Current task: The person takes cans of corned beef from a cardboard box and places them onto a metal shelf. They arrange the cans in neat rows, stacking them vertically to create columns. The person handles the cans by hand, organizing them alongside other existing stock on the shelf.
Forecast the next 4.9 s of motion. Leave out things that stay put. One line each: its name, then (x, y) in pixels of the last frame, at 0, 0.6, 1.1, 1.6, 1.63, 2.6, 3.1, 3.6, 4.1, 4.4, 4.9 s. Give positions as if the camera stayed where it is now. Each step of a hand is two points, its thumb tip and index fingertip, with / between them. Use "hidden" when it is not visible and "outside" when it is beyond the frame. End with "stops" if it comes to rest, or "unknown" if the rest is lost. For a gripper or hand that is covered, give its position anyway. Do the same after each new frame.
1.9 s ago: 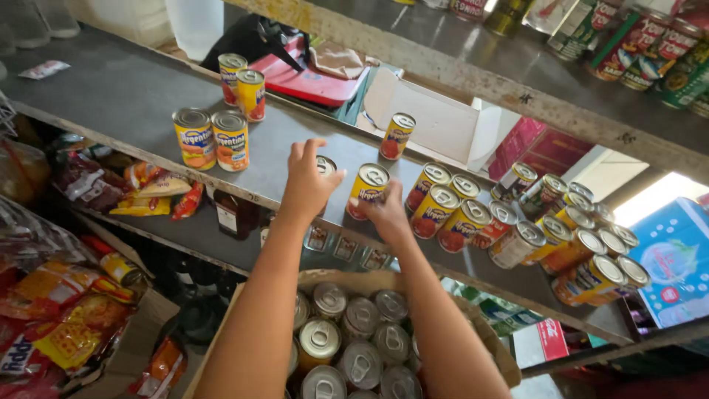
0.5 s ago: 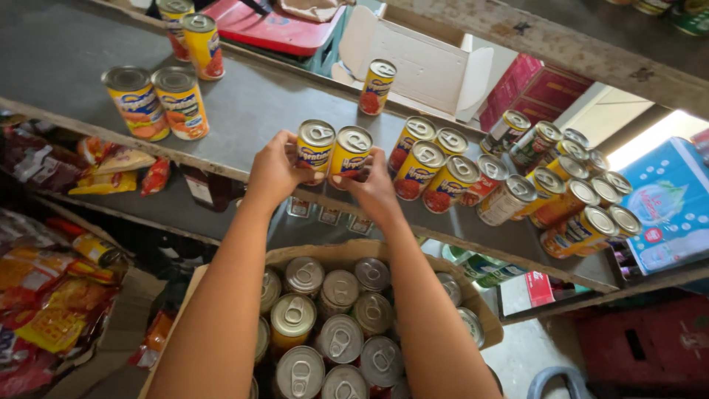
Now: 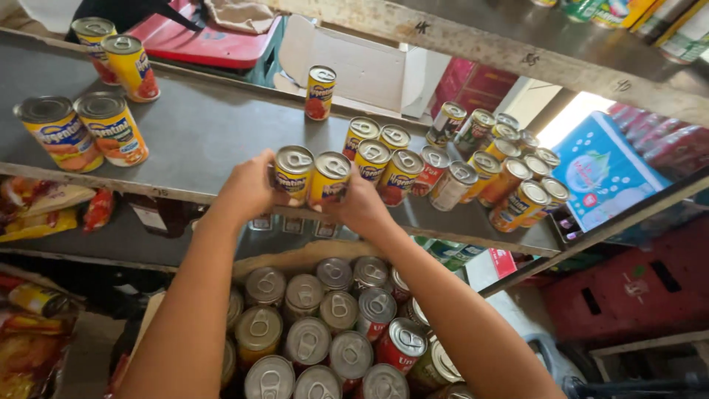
yellow Argentina corned beef can: (291, 175) (309, 178) (320, 178) (326, 177) (328, 176) (369, 167) (366, 165) (366, 172) stops
yellow Argentina corned beef can: (329, 181) (345, 185) (357, 187) (360, 187) (362, 186) (400, 173) stops
yellow Argentina corned beef can: (369, 164) (369, 164) (369, 164) (369, 164) (369, 164) (384, 130) (376, 130) stops
yellow Argentina corned beef can: (399, 177) (400, 177) (400, 156) (400, 156) (400, 156) (408, 141) stops
yellow Argentina corned beef can: (359, 136) (359, 136) (359, 136) (359, 136) (359, 136) (377, 112) stops
yellow Argentina corned beef can: (392, 140) (392, 140) (391, 128) (393, 127) (393, 127) (403, 119) stops
silver-white labelled can: (452, 186) (452, 186) (452, 186) (452, 186) (452, 186) (452, 186) (452, 186) (451, 190) (498, 208) (587, 226) (592, 200)
left hand: (296, 200)/(279, 169) (312, 205)/(297, 175) (324, 203)/(307, 174) (332, 201)/(312, 171) (333, 201)/(313, 171) (369, 198)/(354, 128) (366, 203)/(339, 133) (355, 205)/(345, 143) (346, 190)/(350, 145) (417, 156)/(435, 134) (444, 172)/(448, 163)
right hand: (317, 203)/(335, 166) (380, 219)/(384, 195) (372, 199)/(375, 154) (353, 215)/(354, 177) (352, 214)/(354, 177) (382, 192)/(402, 167) (384, 201)/(404, 181) (459, 194)/(462, 157) (502, 211)/(520, 173) (582, 221)/(618, 188) (588, 209)/(631, 183)

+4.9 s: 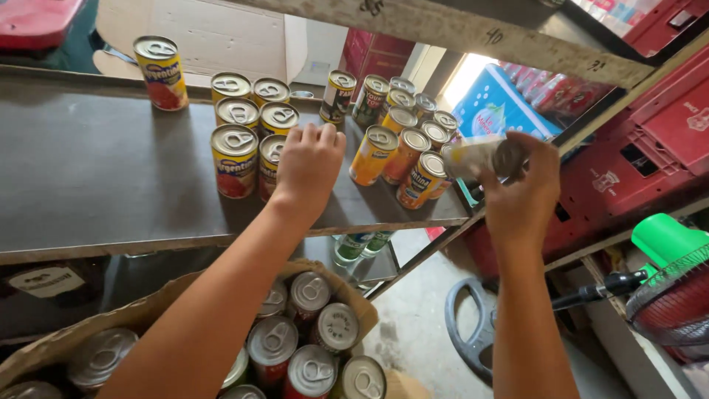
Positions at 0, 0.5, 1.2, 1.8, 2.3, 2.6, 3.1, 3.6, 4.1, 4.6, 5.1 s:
silver-white labelled can: (480, 158) (367, 100) (311, 85) (355, 137) stops
yellow Argentina corned beef can: (162, 73) (162, 73) (165, 74) (167, 74) (158, 88) (163, 107) (177, 182) (179, 184) (204, 204) stops
yellow Argentina corned beef can: outside outside outside outside outside outside (119, 196) (120, 176) (147, 190) stops
left hand: (330, 154)/(332, 142) (353, 140)/(348, 124) (172, 80)/(149, 22) outside outside outside (128, 194)/(129, 151) (130, 189)/(101, 159) outside outside outside
right hand: (475, 171)/(508, 138) (366, 99)/(370, 77) (284, 79)/(270, 45) (140, 111)/(147, 50) (126, 94)/(130, 52) (143, 108)/(132, 71) (167, 193)/(143, 157) (186, 195)/(148, 138) (25, 171)/outside outside outside

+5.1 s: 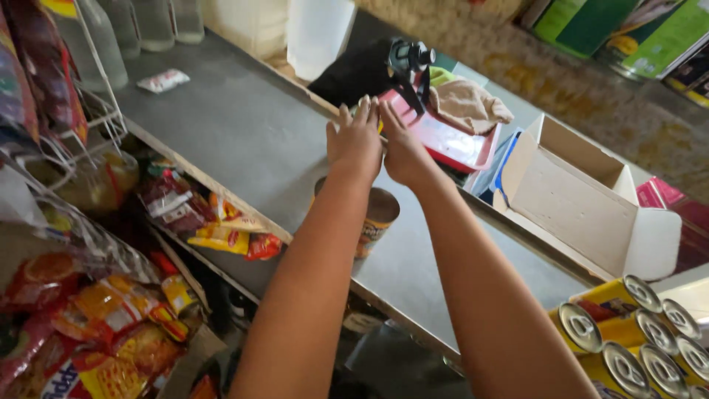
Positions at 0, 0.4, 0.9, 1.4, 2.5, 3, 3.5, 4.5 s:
yellow Argentina corned beef can: (377, 124) (376, 116) (410, 174) (447, 238) (507, 312) (492, 298) (497, 311) (509, 314)
left hand: (373, 139)/(373, 96) (377, 138)/(374, 108) (372, 136)/(370, 112) (387, 132)/(388, 100) (508, 265)/(498, 249) (514, 308)/(481, 264) (517, 329)/(507, 276) (541, 333)/(516, 280)
right hand: (392, 151)/(382, 101) (379, 147)/(377, 116) (371, 155)/(362, 124) (455, 238)/(455, 203) (548, 289)/(543, 261) (590, 284)/(591, 257) (580, 287)/(576, 270) (566, 311)/(588, 278)

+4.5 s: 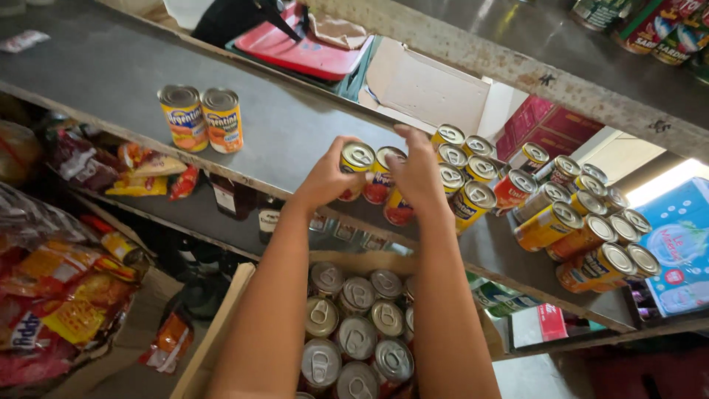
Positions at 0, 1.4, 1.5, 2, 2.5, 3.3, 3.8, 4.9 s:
yellow Argentina corned beef can: (382, 175) (371, 128) (371, 128) (371, 130) (374, 130) stops
yellow Argentina corned beef can: (353, 171) (351, 184) stops
left hand: (373, 176)/(359, 147) (352, 146)/(368, 145) (361, 162)/(367, 147) (367, 180)/(363, 146) (366, 172)/(364, 143) (365, 171)/(363, 145) (331, 134)/(344, 122) (368, 176)/(366, 147)
right hand: (389, 156)/(398, 126) (367, 145)/(374, 124) (371, 144)/(377, 119) (372, 145)/(378, 120) (374, 146)/(379, 124) (372, 145)/(383, 123) (422, 124)/(404, 116) (371, 155)/(381, 129)

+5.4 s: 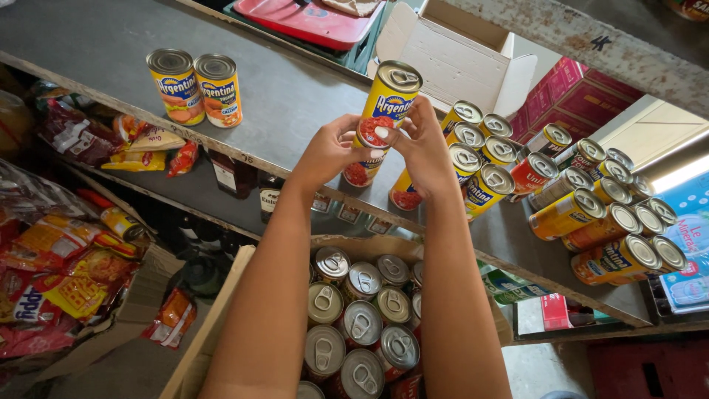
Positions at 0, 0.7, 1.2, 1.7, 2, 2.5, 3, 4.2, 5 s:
yellow Argentina corned beef can: (405, 192) (405, 192) (405, 192) (405, 192) (405, 192) (405, 192) (405, 192) (405, 192) (421, 186)
yellow Argentina corned beef can: (389, 104) (389, 104) (388, 105) (389, 104) (389, 105) (384, 103) (311, 71) stops
yellow Argentina corned beef can: (362, 164) (362, 164) (362, 164) (361, 165) (362, 165) (359, 165) (298, 135) stops
left hand: (380, 154)/(376, 123) (368, 141)/(369, 116) (369, 144)/(370, 118) (375, 152)/(376, 121) (375, 152)/(376, 122) (379, 152)/(375, 126) (320, 118)/(308, 95) (404, 98)/(405, 72) (432, 184)/(427, 165)
right hand: (381, 133)/(394, 103) (377, 139)/(392, 101) (383, 133)/(395, 97) (381, 132)/(393, 99) (381, 133)/(393, 99) (411, 109)/(416, 90) (418, 102)/(408, 92) (494, 143)/(501, 132) (449, 176)/(470, 144)

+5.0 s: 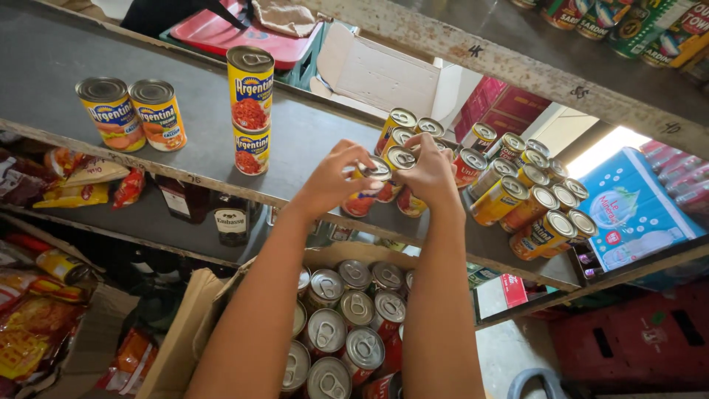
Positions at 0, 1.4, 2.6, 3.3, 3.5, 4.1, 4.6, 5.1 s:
yellow Argentina corned beef can: (395, 172) (377, 140) (379, 140) (359, 129) (339, 124) (309, 117) stops
yellow Argentina corned beef can: (364, 187) (353, 195) (352, 195) (332, 184) (313, 180) (283, 174) stops
yellow Argentina corned beef can: (251, 89) (251, 89) (251, 89) (251, 89) (254, 89) (264, 96) stops
yellow Argentina corned beef can: (251, 151) (251, 151) (251, 151) (251, 151) (248, 153) (244, 160) (225, 147) (225, 147)
left hand: (378, 185)/(371, 168) (358, 178)/(362, 153) (355, 178)/(356, 159) (217, 83)/(198, 60) (259, 127)/(228, 92) (261, 144)/(251, 118) (235, 128)/(241, 137) (277, 172)/(281, 187)
right hand: (394, 177)/(410, 146) (371, 176)/(373, 154) (367, 183)/(378, 168) (351, 176)/(350, 144) (332, 172)/(331, 142) (298, 164)/(296, 136) (305, 157)/(303, 129) (317, 155)/(309, 138)

